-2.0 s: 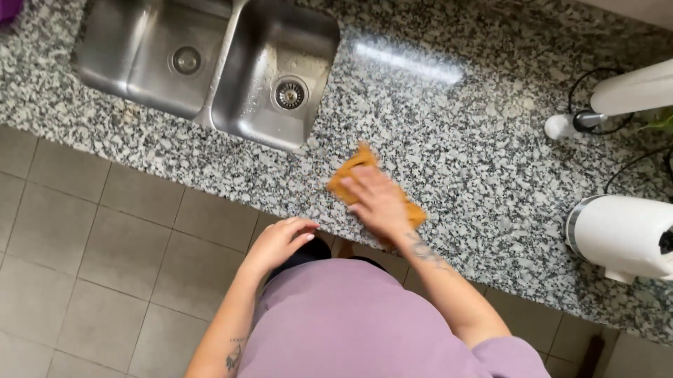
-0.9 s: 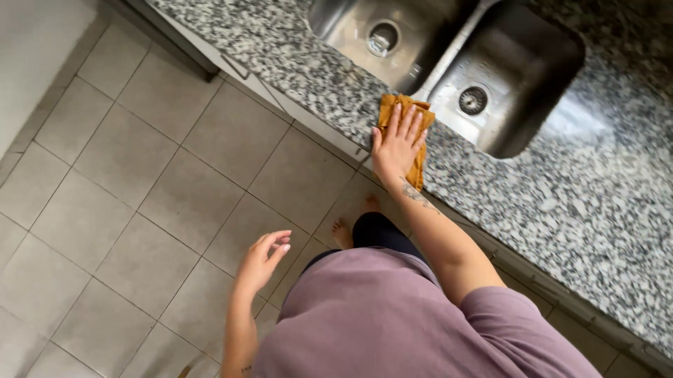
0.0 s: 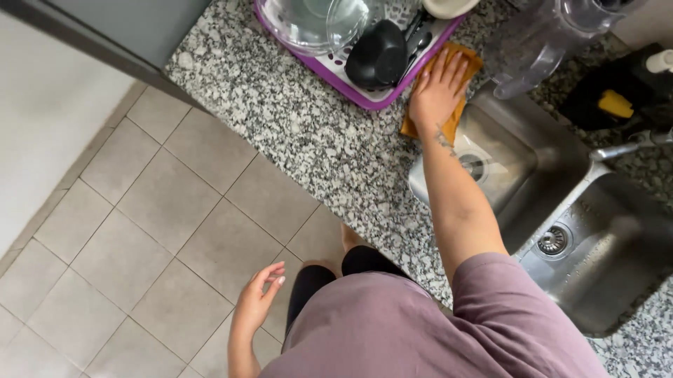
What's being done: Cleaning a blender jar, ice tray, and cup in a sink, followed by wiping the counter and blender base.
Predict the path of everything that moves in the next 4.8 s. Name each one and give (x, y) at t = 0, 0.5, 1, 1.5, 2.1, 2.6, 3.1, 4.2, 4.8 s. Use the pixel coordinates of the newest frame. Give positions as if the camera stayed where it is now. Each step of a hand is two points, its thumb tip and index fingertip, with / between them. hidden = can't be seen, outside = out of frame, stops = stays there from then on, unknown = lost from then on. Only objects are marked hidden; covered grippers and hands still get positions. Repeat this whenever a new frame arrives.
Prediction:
orange cleaning cloth: (442, 92) (433, 99) (258, 101) (256, 132) (476, 304) outside outside outside outside
left hand: (280, 278)/(285, 267) (225, 214)/(235, 205) (129, 203)/(143, 196) (164, 227)/(179, 220) (335, 349)/(344, 342) outside outside outside outside
right hand: (426, 71)/(446, 50) (417, 76)/(439, 58) (236, 81)/(262, 65) (228, 143)/(229, 115) (447, 292)/(473, 283) outside outside outside outside

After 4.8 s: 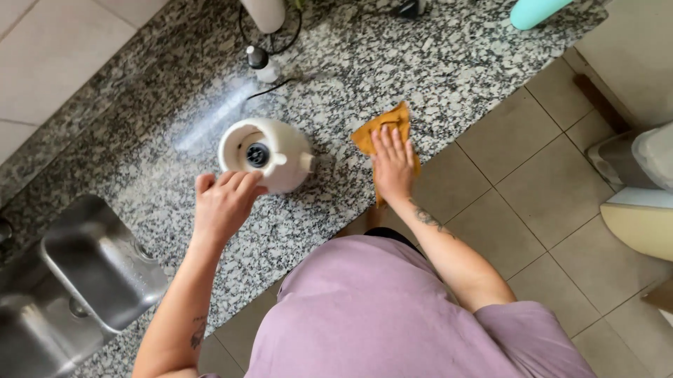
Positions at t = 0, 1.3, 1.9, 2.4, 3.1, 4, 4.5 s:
orange cleaning cloth: (386, 142) (270, 164) (255, 146) (237, 143) (257, 155) (287, 169) (247, 142)
white blender base with black cord: (266, 155) (244, 173) (243, 167) (247, 172) (244, 172) (247, 173) (243, 169)
left hand: (265, 186)/(260, 176) (223, 155)/(220, 135) (220, 151)/(207, 129) (225, 151)/(219, 133) (220, 150)/(218, 135) (220, 150)/(217, 134) (209, 146)/(203, 130)
right hand: (374, 153)/(374, 132) (261, 164)/(258, 154) (245, 126)/(236, 126) (243, 150)/(226, 143) (267, 178)/(248, 173) (278, 147)/(268, 137) (260, 159)/(245, 138)

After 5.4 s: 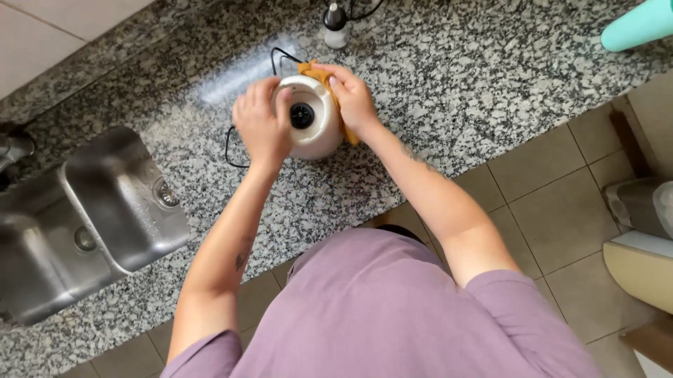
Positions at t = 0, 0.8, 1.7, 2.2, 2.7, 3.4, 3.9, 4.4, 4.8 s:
orange cleaning cloth: (331, 94) (343, 161) (340, 171) (343, 151) (345, 148) (317, 128) (333, 149) (338, 143) (311, 165)
left hand: (289, 92)/(284, 78) (310, 108)/(295, 83) (308, 103)/(293, 82) (307, 102)/(292, 81) (306, 102)/(290, 81) (296, 99)/(286, 78) (297, 97)/(286, 75) (293, 94)/(282, 73) (296, 89)/(284, 66)
right hand: (333, 79)/(317, 66) (350, 136)/(352, 129) (343, 148)/(344, 140) (345, 144)/(340, 133) (348, 129)/(341, 119) (308, 99)/(303, 89) (345, 125)/(345, 101) (345, 109)/(345, 102) (324, 139)/(316, 140)

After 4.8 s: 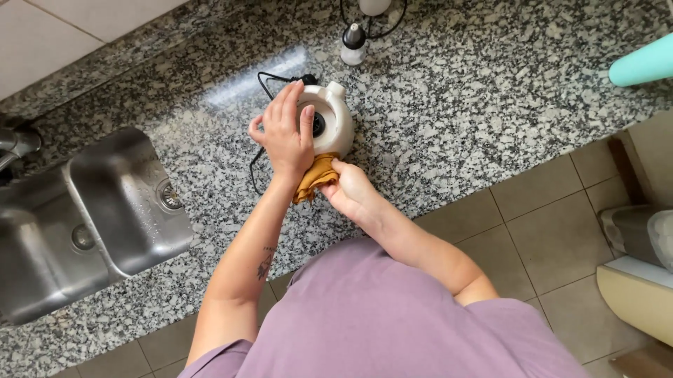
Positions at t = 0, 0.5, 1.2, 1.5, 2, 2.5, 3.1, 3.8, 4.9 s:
orange cleaning cloth: (317, 176) (473, 106) (457, 126) stops
white blender base with black cord: (321, 123) (315, 124) (317, 124) (320, 125) (302, 95) (285, 1) (291, 26) stops
turquoise plastic cup: (643, 63) (643, 63) (643, 63) (643, 63) (643, 63) (643, 63) (643, 63) (659, 53) (289, 203)
left hand: (312, 106)/(301, 82) (312, 106)/(315, 78) (249, 146)/(249, 130) (268, 136)/(267, 113) (253, 40)/(252, 48) outside (349, 54)/(356, 31) (491, 127)/(480, 104) (307, 246)/(263, 215)
right hand: (333, 153)/(325, 154) (481, 94)/(492, 76) (350, 130)/(319, 104) (349, 140)/(332, 112) (302, 121)/(309, 93) (270, 13)/outside (396, 119)/(401, 97) (639, 68)/outside (293, 239)/(287, 192)

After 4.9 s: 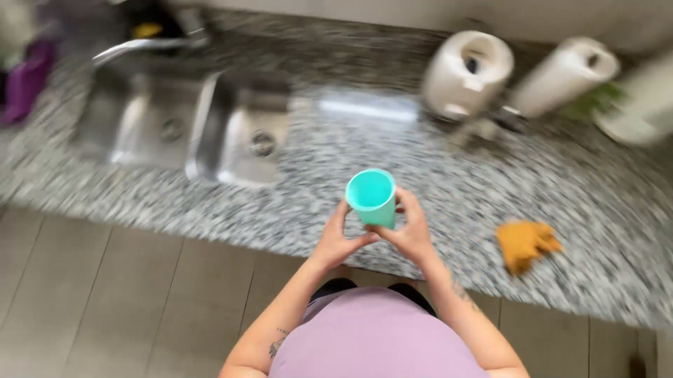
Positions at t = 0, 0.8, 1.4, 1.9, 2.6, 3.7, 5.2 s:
turquoise plastic cup: (372, 198) (124, 189) (75, 156) (96, 126) (116, 124) (162, 112) (162, 104)
chrome faucet lever: (192, 23) (192, 23) (200, 18) (171, 6) stops
left hand: (377, 237)/(355, 192) (129, 188)/(99, 180) (46, 155)/(46, 141) (61, 120)/(71, 104) (82, 95)/(93, 95) (147, 82)/(157, 68) (130, 59)/(148, 67)
right hand: (371, 225)/(390, 186) (173, 130)/(165, 115) (191, 31)/(195, 3) (152, 43)/(160, 37) (174, 129)/(178, 126) (121, 96)/(126, 92) (101, 65)/(139, 79)

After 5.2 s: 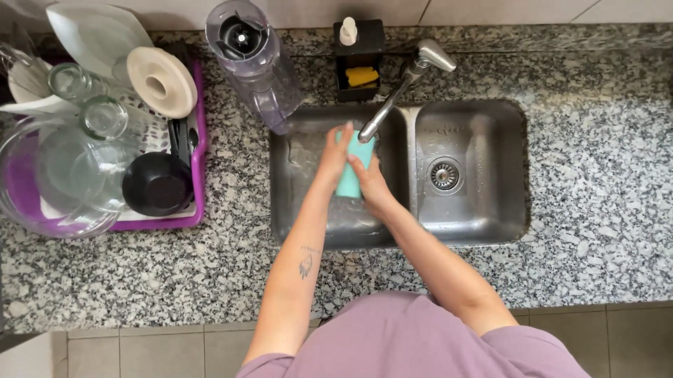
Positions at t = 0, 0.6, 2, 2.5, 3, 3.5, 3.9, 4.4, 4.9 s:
turquoise plastic cup: (354, 164) (362, 169) (342, 151) (350, 155) (356, 150) (349, 161) (356, 162) (354, 164) (354, 205)
left hand: (350, 128)/(349, 127) (352, 129)/(353, 142) (351, 134)/(321, 139) (332, 137)/(331, 136) (368, 161)/(333, 136) (343, 192)/(342, 182) (367, 180)/(342, 142) (366, 181)/(336, 152) (331, 192)/(363, 205)
right hand: (342, 149)/(356, 148) (341, 179)/(352, 159) (357, 133)/(353, 127) (349, 134)/(361, 112) (368, 124)/(355, 144) (334, 158)/(347, 149) (376, 171)/(387, 128) (438, 112)/(442, 73) (370, 234)/(353, 196)

